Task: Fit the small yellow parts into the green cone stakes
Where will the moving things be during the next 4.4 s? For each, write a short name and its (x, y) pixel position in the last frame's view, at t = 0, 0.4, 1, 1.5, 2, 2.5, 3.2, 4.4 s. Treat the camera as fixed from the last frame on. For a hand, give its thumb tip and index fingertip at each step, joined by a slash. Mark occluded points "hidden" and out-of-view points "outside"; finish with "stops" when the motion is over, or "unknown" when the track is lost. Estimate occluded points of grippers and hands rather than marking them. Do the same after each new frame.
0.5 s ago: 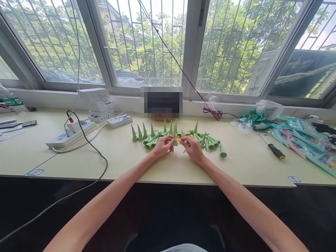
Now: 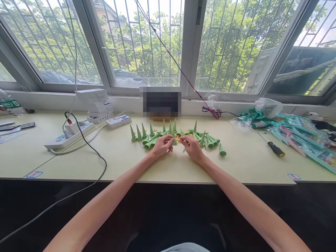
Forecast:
right hand: (181, 141)/(179, 141) (182, 141)/(180, 142) (182, 141)/(182, 146) (180, 142)/(180, 142) (181, 141)/(182, 146) (181, 141)/(181, 147) (178, 144)/(179, 142) (180, 142)/(184, 150)

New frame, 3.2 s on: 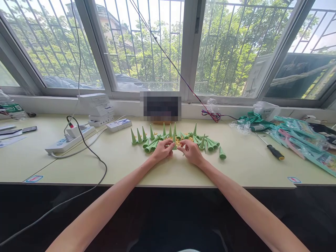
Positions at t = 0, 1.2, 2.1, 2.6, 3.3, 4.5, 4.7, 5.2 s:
right hand: (178, 148)/(179, 145) (181, 145)/(185, 153) (181, 146)/(181, 149) (181, 145)/(184, 152) (179, 147)/(180, 144) (181, 145)/(183, 150) (179, 146)/(179, 143) (181, 146)/(180, 149)

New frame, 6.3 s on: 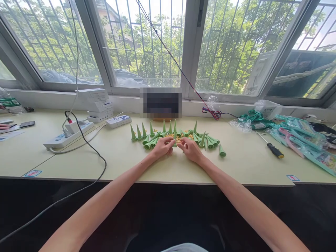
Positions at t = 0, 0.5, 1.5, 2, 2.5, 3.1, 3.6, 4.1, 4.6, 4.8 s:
right hand: (178, 144)/(179, 144) (178, 145)/(181, 145) (181, 143)/(184, 151) (179, 144)/(178, 140) (180, 145)/(179, 146) (181, 144)/(181, 149) (178, 145)/(179, 142) (178, 145)/(181, 144) stops

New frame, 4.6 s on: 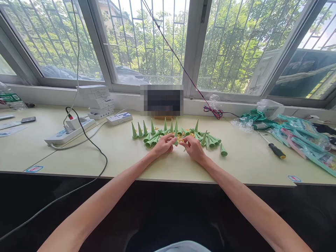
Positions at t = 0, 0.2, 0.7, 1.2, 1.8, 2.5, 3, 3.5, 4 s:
left hand: (178, 138)/(175, 142) (178, 138)/(176, 142) (179, 142)/(177, 144) (181, 145)/(181, 144) (178, 139)/(176, 145) (179, 141)/(178, 143) (179, 142)/(179, 144) (177, 138)/(176, 144) (179, 139)/(175, 145)

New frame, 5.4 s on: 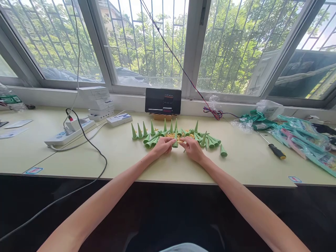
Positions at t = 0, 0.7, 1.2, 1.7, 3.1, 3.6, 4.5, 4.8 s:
right hand: (180, 143)/(178, 141) (182, 143)/(183, 149) (182, 142)/(185, 151) (180, 142)/(182, 145) (181, 142)/(180, 142) (182, 142)/(182, 148) (182, 141)/(184, 149) (181, 141)/(182, 147)

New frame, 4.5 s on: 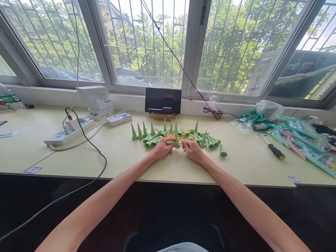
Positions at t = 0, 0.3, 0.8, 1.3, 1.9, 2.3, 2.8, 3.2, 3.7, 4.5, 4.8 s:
right hand: (182, 141)/(184, 149) (181, 141)/(182, 147) (179, 143)/(181, 146) (180, 143)/(184, 149) (182, 141)/(185, 150) (182, 141)/(186, 151) (181, 141)/(181, 142) (181, 143)/(178, 142) (181, 144)/(182, 150) stops

